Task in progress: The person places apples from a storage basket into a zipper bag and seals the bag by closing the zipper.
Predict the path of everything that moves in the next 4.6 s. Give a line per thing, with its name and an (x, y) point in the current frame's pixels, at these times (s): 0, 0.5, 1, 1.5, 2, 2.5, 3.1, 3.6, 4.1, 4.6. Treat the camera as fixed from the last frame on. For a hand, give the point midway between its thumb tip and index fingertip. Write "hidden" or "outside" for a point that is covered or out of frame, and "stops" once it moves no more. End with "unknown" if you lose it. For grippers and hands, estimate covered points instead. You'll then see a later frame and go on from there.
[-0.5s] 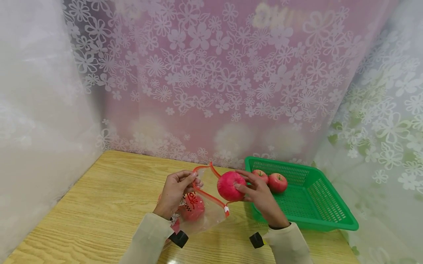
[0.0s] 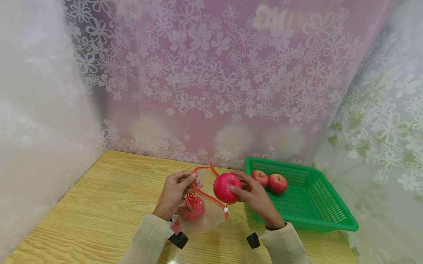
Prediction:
pinkish-red apple: (227, 188) (211, 204) (211, 204) (211, 204) (211, 204) (211, 204) (211, 204) (211, 204) (211, 204) (208, 206)
right hand: (233, 179) (233, 182) (241, 180) (244, 179) (245, 180) (240, 182) (236, 187) (234, 190) (234, 192) (235, 187)

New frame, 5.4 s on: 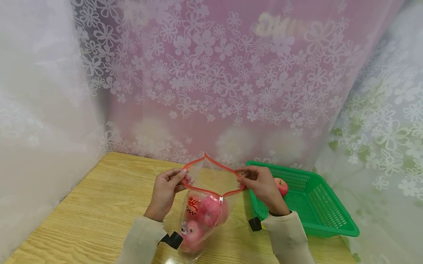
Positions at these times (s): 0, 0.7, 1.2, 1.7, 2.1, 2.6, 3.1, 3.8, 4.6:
right hand: (240, 175) (241, 180) (242, 180) (242, 179) (244, 175) (256, 169) (267, 167) (280, 168) (291, 171)

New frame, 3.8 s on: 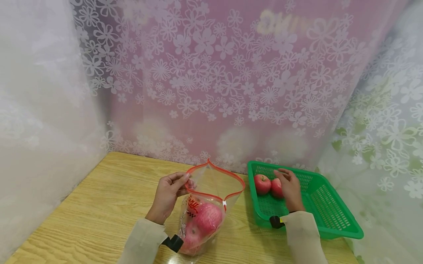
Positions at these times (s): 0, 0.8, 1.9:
right hand: (282, 169) (293, 172) (295, 177)

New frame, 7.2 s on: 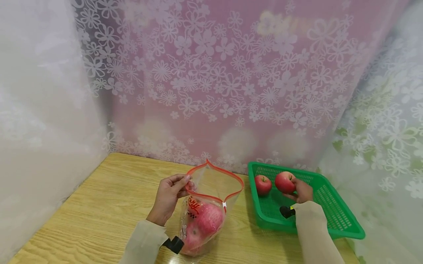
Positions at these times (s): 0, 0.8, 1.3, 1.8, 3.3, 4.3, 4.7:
red apple with stem: hidden (284, 179) (280, 174) (272, 169) (231, 173) (199, 205) (199, 205)

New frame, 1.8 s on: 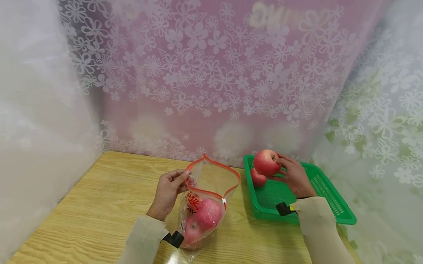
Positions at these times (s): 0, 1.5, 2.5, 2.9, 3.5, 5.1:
red apple with stem: (267, 163) (227, 168) (195, 200) stops
right hand: (277, 156) (232, 157) (234, 157) (237, 155) (242, 155) (267, 160)

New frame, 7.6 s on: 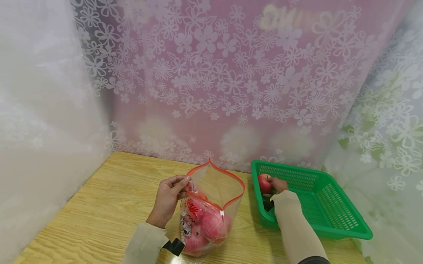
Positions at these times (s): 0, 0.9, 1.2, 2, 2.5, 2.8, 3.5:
red apple with stem: (266, 183) (265, 180) (266, 177) (267, 170) (264, 167) (260, 168) (247, 171)
right hand: (273, 180) (273, 178) (273, 174) (276, 162) (273, 159) (269, 158) (254, 160)

